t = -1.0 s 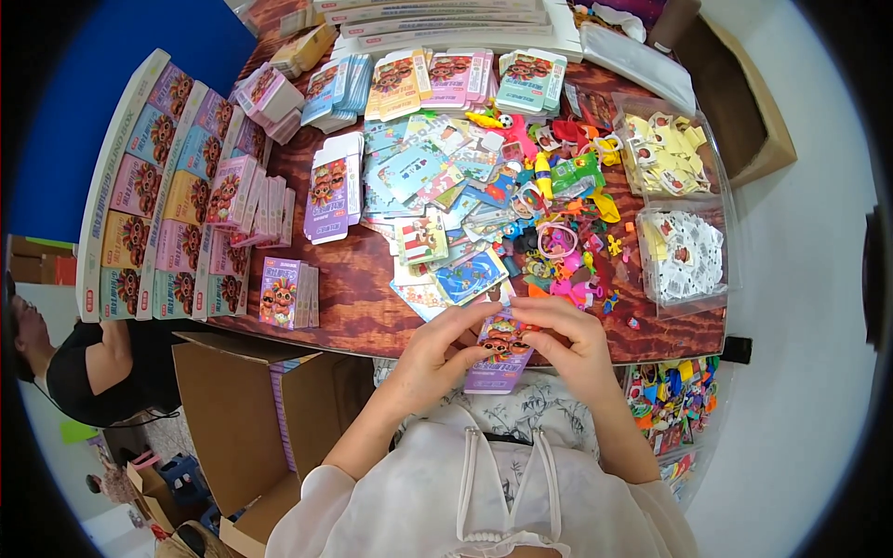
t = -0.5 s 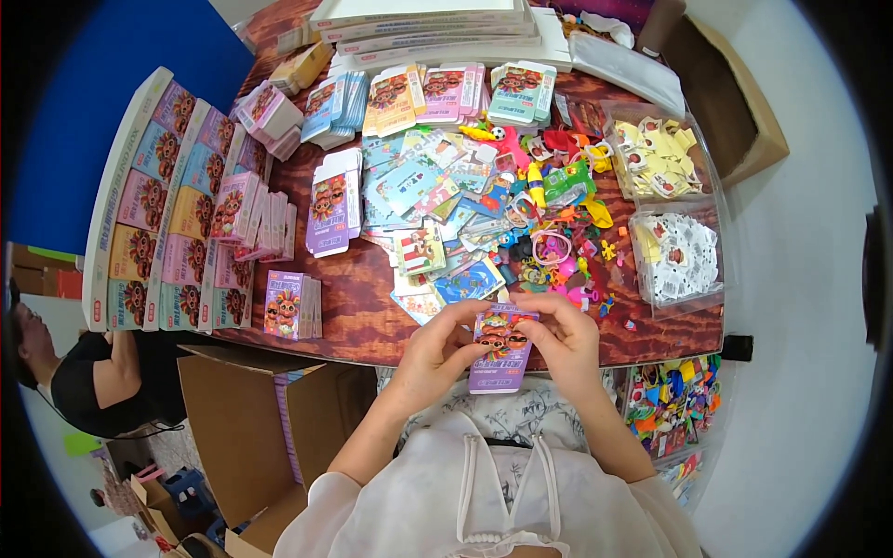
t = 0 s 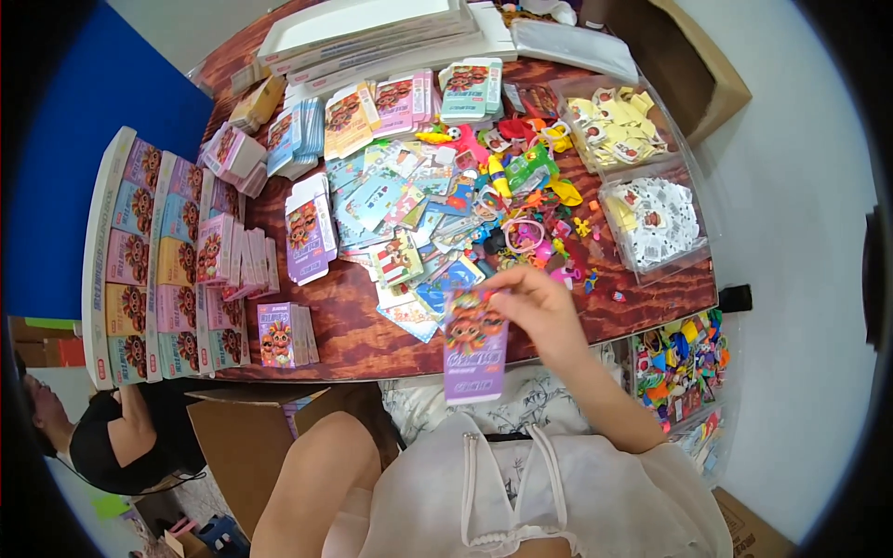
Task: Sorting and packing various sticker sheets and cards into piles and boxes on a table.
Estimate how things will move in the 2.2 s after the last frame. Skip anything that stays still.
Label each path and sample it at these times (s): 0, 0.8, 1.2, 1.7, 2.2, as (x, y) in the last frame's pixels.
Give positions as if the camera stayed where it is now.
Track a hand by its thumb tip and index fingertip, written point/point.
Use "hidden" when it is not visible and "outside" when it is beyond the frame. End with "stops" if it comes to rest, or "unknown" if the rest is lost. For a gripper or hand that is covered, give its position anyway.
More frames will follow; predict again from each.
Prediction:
purple printed card box: (474, 346) (480, 336) (473, 303) (391, 303) (407, 309)
pale pink ring bracelet: (525, 236) (525, 236) (525, 236) (525, 236) (548, 204)
right hand: (494, 299)/(487, 284) (501, 289)/(495, 279) (503, 269)/(498, 266) (486, 282)/(489, 276) (543, 210)/(545, 205)

